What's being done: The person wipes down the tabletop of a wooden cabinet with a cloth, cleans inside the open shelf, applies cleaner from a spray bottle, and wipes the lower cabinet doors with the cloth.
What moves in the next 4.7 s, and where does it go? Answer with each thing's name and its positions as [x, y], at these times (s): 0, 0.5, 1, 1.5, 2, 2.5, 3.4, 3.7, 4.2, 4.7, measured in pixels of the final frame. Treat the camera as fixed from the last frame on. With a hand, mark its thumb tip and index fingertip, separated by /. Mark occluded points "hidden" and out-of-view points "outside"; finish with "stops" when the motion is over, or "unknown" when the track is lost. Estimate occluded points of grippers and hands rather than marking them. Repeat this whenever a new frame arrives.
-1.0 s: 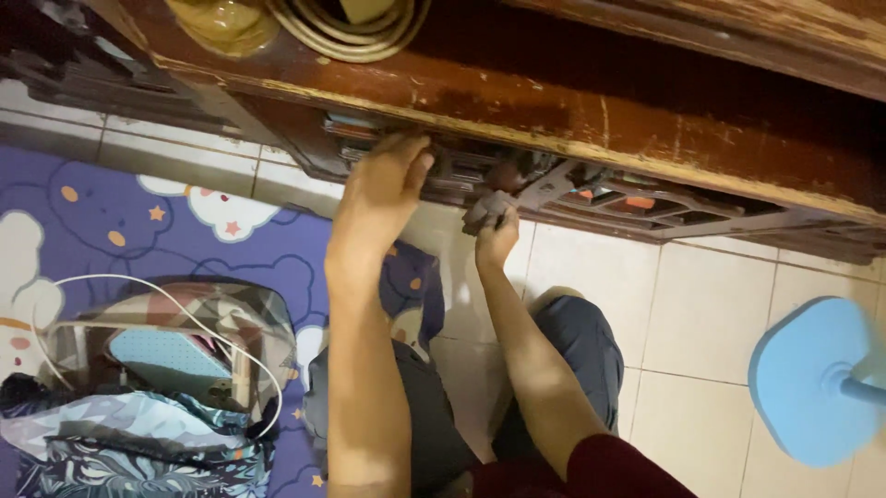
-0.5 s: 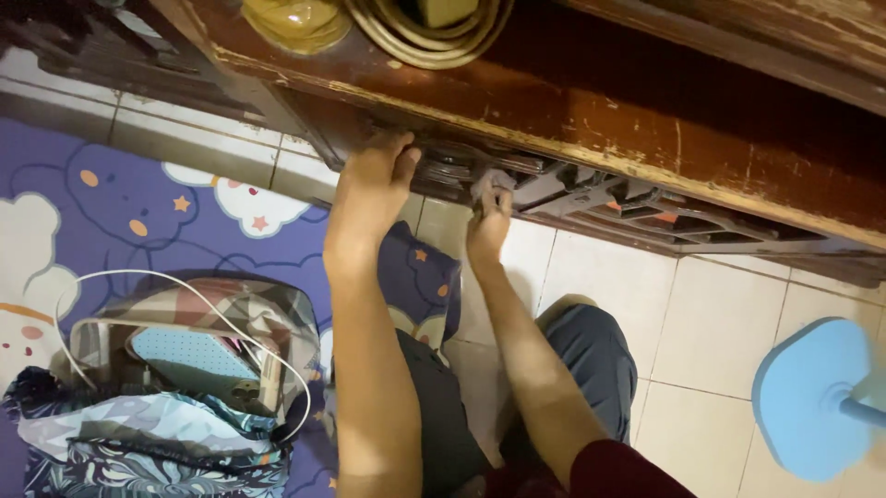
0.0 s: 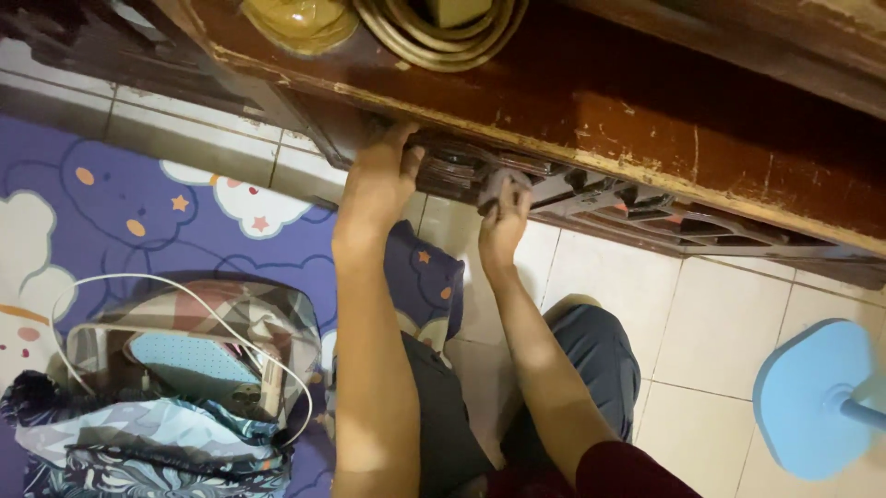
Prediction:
gray cleaning cloth: [501, 187] [489, 188] [490, 199] [491, 210] [454, 196] [479, 207] [598, 219] [625, 237] [664, 219] [619, 207]
left hand: [419, 146]/[413, 119] [422, 145]/[415, 116] [420, 152]/[413, 127] [423, 145]/[414, 130] [415, 144]/[406, 137] [427, 150]/[420, 135] [550, 205]/[543, 195] [595, 227]/[592, 211] [684, 256]/[694, 236] [713, 215]/[739, 198]
right hand: [498, 213]/[501, 178] [485, 212]/[484, 181] [392, 193]/[395, 175] [504, 228]/[499, 204] [455, 207]/[455, 189] [479, 216]/[480, 199] [597, 232]/[617, 213] [635, 234]/[640, 219] [692, 230]/[690, 216] [605, 218]/[611, 202]

